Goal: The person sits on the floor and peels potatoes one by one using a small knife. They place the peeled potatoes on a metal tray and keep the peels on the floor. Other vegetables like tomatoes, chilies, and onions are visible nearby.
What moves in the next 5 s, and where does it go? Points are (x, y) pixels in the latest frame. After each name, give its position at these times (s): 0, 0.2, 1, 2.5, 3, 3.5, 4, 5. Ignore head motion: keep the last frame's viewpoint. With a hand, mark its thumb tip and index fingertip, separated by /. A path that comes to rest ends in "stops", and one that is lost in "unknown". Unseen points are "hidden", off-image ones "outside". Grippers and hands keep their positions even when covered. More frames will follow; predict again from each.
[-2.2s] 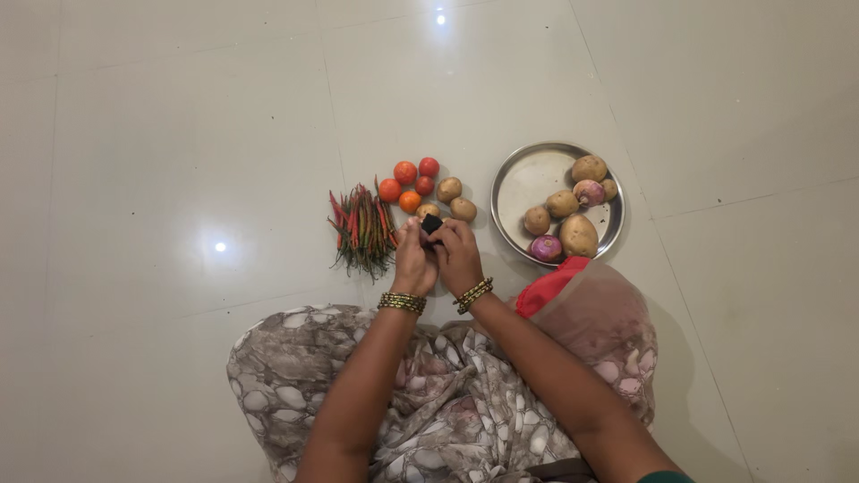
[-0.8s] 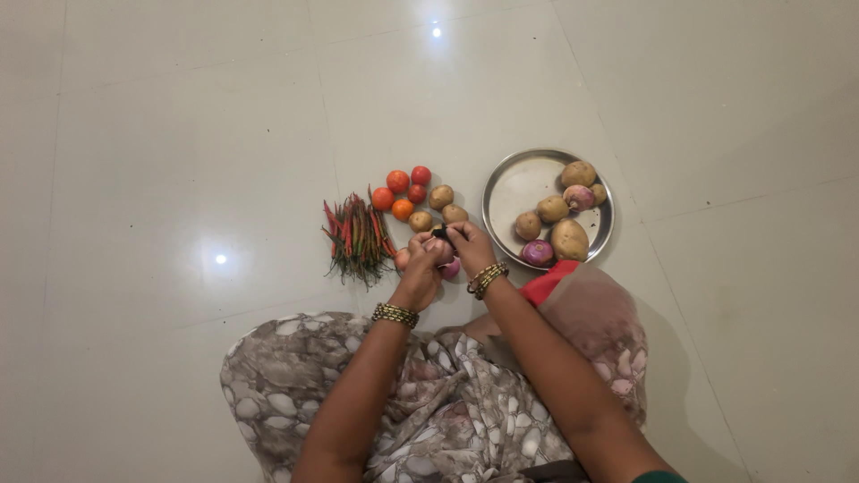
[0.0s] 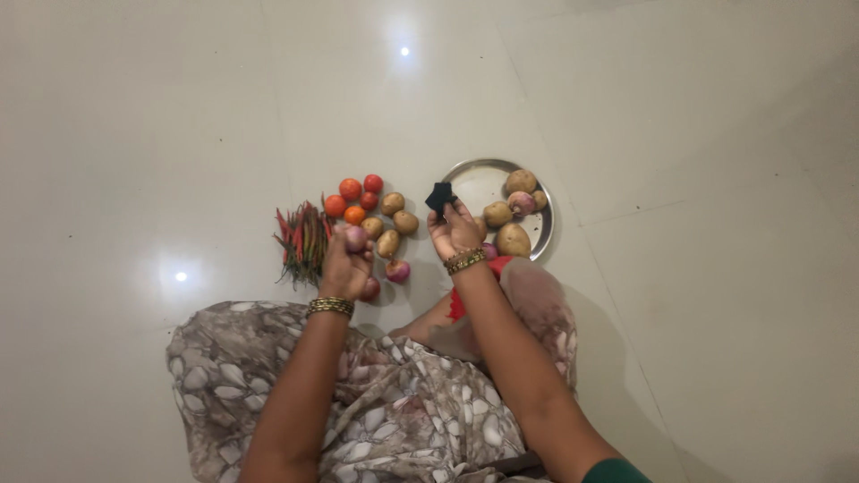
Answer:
small black scrubbing pad: (440, 199) (453, 189) (389, 228) (396, 225) (400, 231) (422, 222) (398, 225) (413, 219)
pinkish-purple onion: (354, 239) (349, 234) (389, 239) (397, 237) (398, 236) (408, 233) (400, 241) (407, 232)
left hand: (336, 228)/(349, 229) (328, 223)/(345, 222) (379, 225)/(385, 216) (385, 218)/(395, 213) (384, 222)/(395, 219) (395, 223)/(411, 221) (381, 217)/(397, 211) (395, 219)/(405, 219)
right hand: (446, 202)/(448, 192) (460, 191)/(460, 182) (397, 231)/(393, 221) (403, 231)/(402, 223) (406, 234)/(406, 225) (427, 221)/(420, 215) (406, 233)/(402, 224) (420, 219)/(420, 213)

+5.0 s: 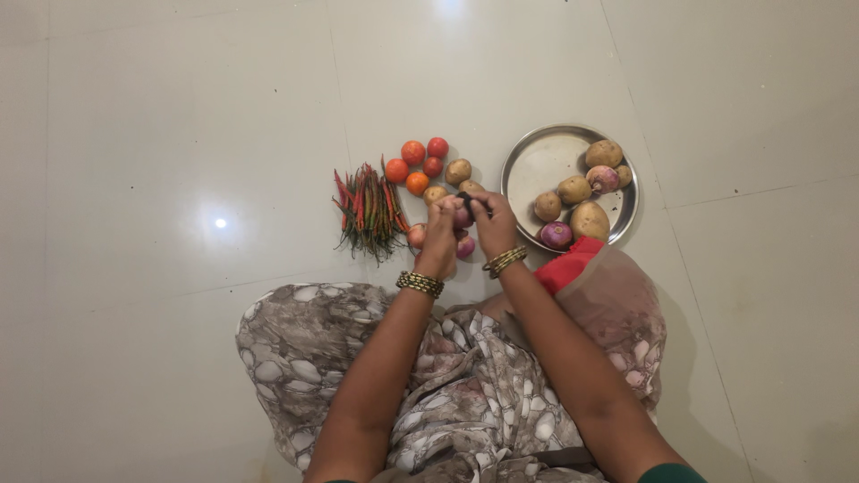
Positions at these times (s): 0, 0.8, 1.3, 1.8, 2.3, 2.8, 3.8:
small black scrubbing pad: (466, 201) (462, 206) (467, 204) (445, 211) (475, 213) (451, 227) (498, 203)
pinkish-purple onion: (459, 215) (458, 219) (460, 218) (435, 211) (459, 215) (450, 212) hidden
left hand: (448, 201)/(456, 200) (444, 201)/(462, 202) (456, 209)/(459, 207) (423, 198)/(434, 196) (454, 209)/(457, 201) (434, 199)/(451, 195) (461, 233)/(453, 221)
right hand: (474, 201)/(473, 195) (470, 205)/(466, 197) (475, 201)/(471, 196) (449, 228)/(445, 219) (475, 205)/(470, 197) (455, 222)/(454, 215) (492, 201)/(489, 191)

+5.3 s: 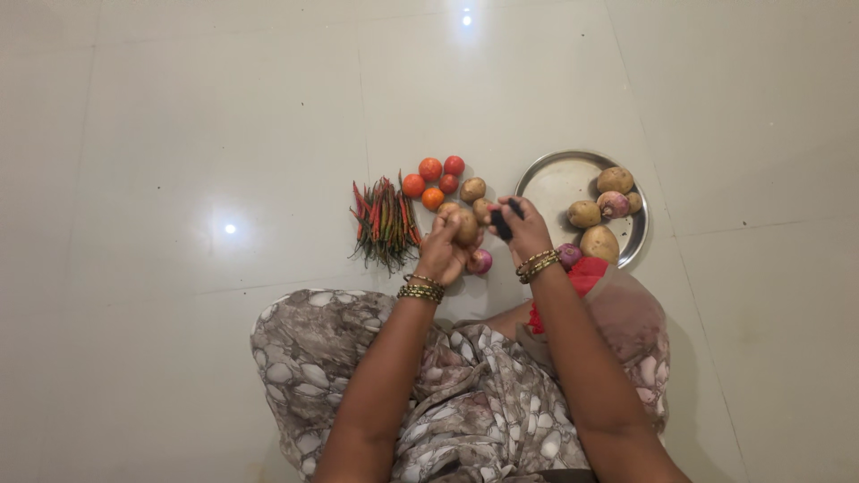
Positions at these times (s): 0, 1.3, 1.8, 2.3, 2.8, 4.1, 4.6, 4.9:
small black scrubbing pad: (505, 220) (478, 212) (507, 195) (466, 214) (486, 202) (485, 207) (461, 212) (476, 208)
round brown potato: (462, 225) (470, 224) (477, 218) (465, 216) (482, 223) (480, 227) (455, 217) (474, 226)
left hand: (455, 216)/(457, 207) (470, 218)/(471, 206) (452, 197)/(480, 195) (442, 198)/(471, 197) (479, 215)/(475, 202) (469, 212)/(475, 202) (438, 201)/(449, 193) (462, 207)/(469, 199)
right hand: (505, 202)/(499, 196) (487, 205)/(477, 203) (498, 193)/(505, 189) (466, 230)/(461, 219) (495, 197)/(486, 196) (491, 204)/(491, 200) (463, 229)/(460, 219) (485, 209)/(482, 201)

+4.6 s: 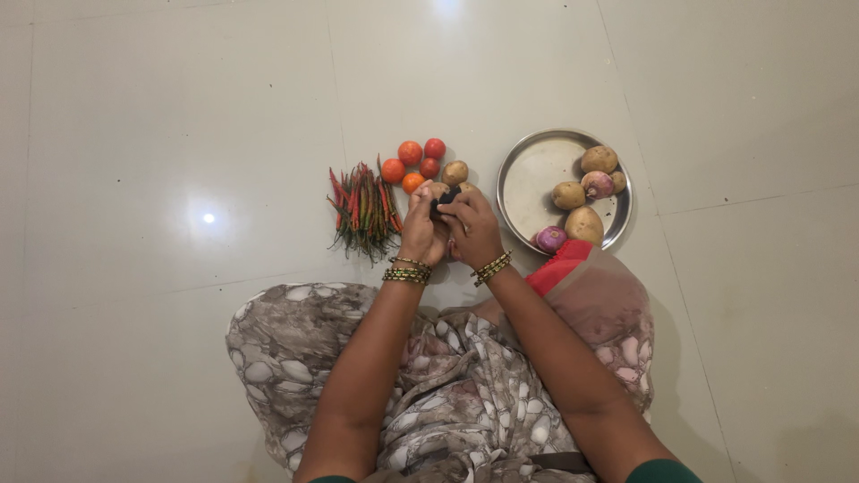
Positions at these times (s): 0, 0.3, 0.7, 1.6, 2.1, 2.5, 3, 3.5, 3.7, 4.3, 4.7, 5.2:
small black scrubbing pad: (444, 200) (460, 195) (469, 196) (456, 199) (454, 195) (439, 207) (464, 190) (451, 194) (441, 205) (475, 191) (452, 199) (453, 199)
round brown potato: (438, 205) (457, 214) (465, 215) (454, 213) (456, 214) (440, 199) (463, 212) (446, 207) (437, 197) (470, 214) (447, 208) (451, 215)
left hand: (421, 189)/(432, 181) (445, 195)/(452, 187) (463, 208)/(462, 196) (440, 197)/(452, 190) (443, 195)/(454, 186) (421, 191)/(434, 180) (459, 201)/(461, 188) (435, 191)/(443, 184) (420, 189)/(429, 181) (465, 204)/(469, 189) (431, 188)/(449, 179) (432, 192)/(460, 184)
right hand: (447, 217)/(443, 207) (468, 196)/(465, 188) (478, 192)/(467, 194) (466, 201)/(463, 191) (466, 200)/(462, 191) (441, 222)/(438, 216) (475, 192)/(468, 189) (455, 210)/(455, 202) (445, 220)/(441, 215) (484, 194)/(480, 186) (457, 214)/(453, 206) (460, 210)/(456, 201)

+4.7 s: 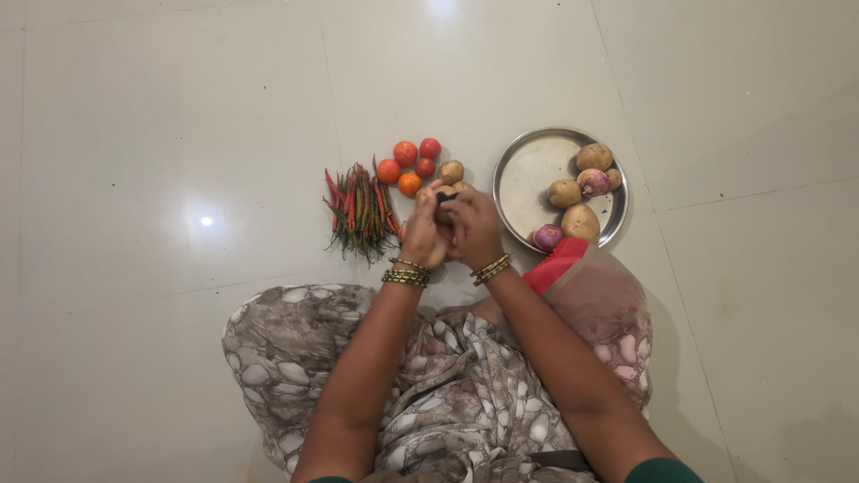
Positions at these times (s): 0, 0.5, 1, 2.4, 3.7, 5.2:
small black scrubbing pad: (446, 199) (447, 199) (461, 198) (455, 202) (450, 197) (518, 173)
round brown potato: (442, 208) (446, 215) (443, 203) (436, 204) (443, 215) (416, 196)
left hand: (425, 189)/(443, 179) (426, 192)/(454, 184) (428, 193)/(434, 183) (439, 196)/(431, 185) (434, 199)/(439, 193) (396, 191)/(426, 183)
right hand: (451, 214)/(447, 206) (454, 210)/(450, 201) (463, 204)/(461, 199) (455, 205)/(457, 200) (457, 205)/(456, 198) (528, 182)/(519, 167)

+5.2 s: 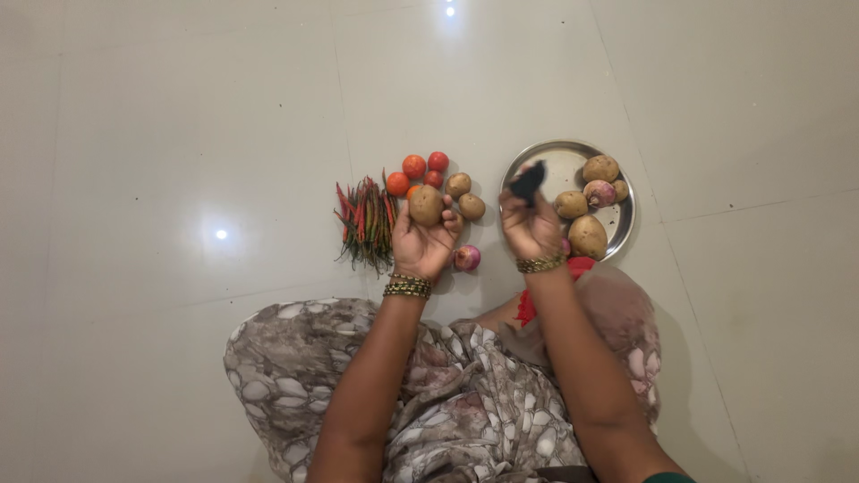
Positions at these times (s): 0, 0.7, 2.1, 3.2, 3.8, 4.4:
small black scrubbing pad: (528, 182) (460, 216) (444, 226) (446, 223) (462, 223) (516, 194)
round brown potato: (425, 205) (456, 234) (442, 225) (440, 225) (444, 231) (423, 210)
left hand: (406, 200)/(436, 192) (448, 220)/(455, 212) (430, 217)/(440, 205) (430, 218)/(444, 211) (439, 222)/(445, 212) (414, 203)/(415, 190)
right hand: (538, 192)/(529, 176) (466, 225)/(463, 215) (451, 235)/(447, 227) (448, 236)/(446, 228) (462, 222)/(464, 216) (525, 188)/(526, 180)

